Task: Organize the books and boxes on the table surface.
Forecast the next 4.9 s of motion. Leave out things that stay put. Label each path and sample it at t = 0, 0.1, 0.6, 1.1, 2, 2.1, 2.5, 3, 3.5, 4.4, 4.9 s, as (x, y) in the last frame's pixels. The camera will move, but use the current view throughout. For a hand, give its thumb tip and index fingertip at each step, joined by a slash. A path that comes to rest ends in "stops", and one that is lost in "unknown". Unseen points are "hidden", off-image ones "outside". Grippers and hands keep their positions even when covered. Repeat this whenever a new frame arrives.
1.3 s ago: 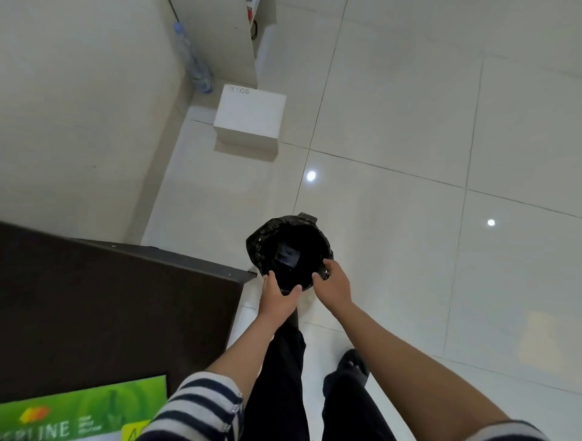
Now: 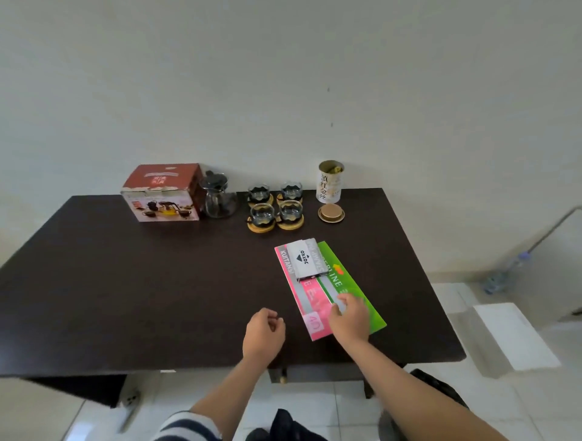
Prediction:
green Paperline receipt book: (350, 289) (351, 286) (344, 296) (330, 292) (307, 296) (307, 295) (305, 297) (306, 298) (305, 299) (316, 289) (361, 242)
white Joyko stamp pad box: (306, 258) (306, 258) (305, 255) (300, 247) (291, 244) (291, 244) (289, 246) (297, 249) (296, 250) (309, 238) (362, 194)
left hand: (281, 319)/(277, 315) (281, 306)/(271, 299) (320, 304)/(285, 268) (319, 300)/(280, 260) (315, 302)/(284, 261) (316, 292)/(281, 261) (296, 266)/(280, 257) (298, 270)/(279, 260) (288, 261)/(288, 270) (300, 250)/(296, 250) (352, 204)/(354, 204)
right hand: (334, 307)/(336, 299) (328, 296)/(335, 286) (323, 297)/(337, 266) (313, 286)/(329, 260) (312, 283)/(310, 267) (314, 275)/(312, 265) (305, 263)/(305, 252) (313, 263)/(311, 257) (309, 251)/(310, 254) (317, 242)/(319, 242) (368, 203)/(368, 201)

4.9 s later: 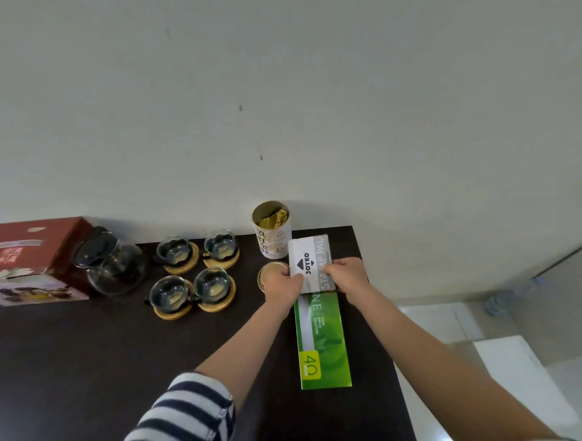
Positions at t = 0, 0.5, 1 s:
green Paperline receipt book: (319, 318) (336, 282) (335, 286)
white Joyko stamp pad box: (311, 264) (326, 236) (327, 240)
left hand: (299, 276)/(300, 278) (318, 243)/(312, 247) (321, 246)/(314, 251)
right hand: (323, 273)/(321, 272) (339, 242)/(336, 241) (339, 247)/(338, 249)

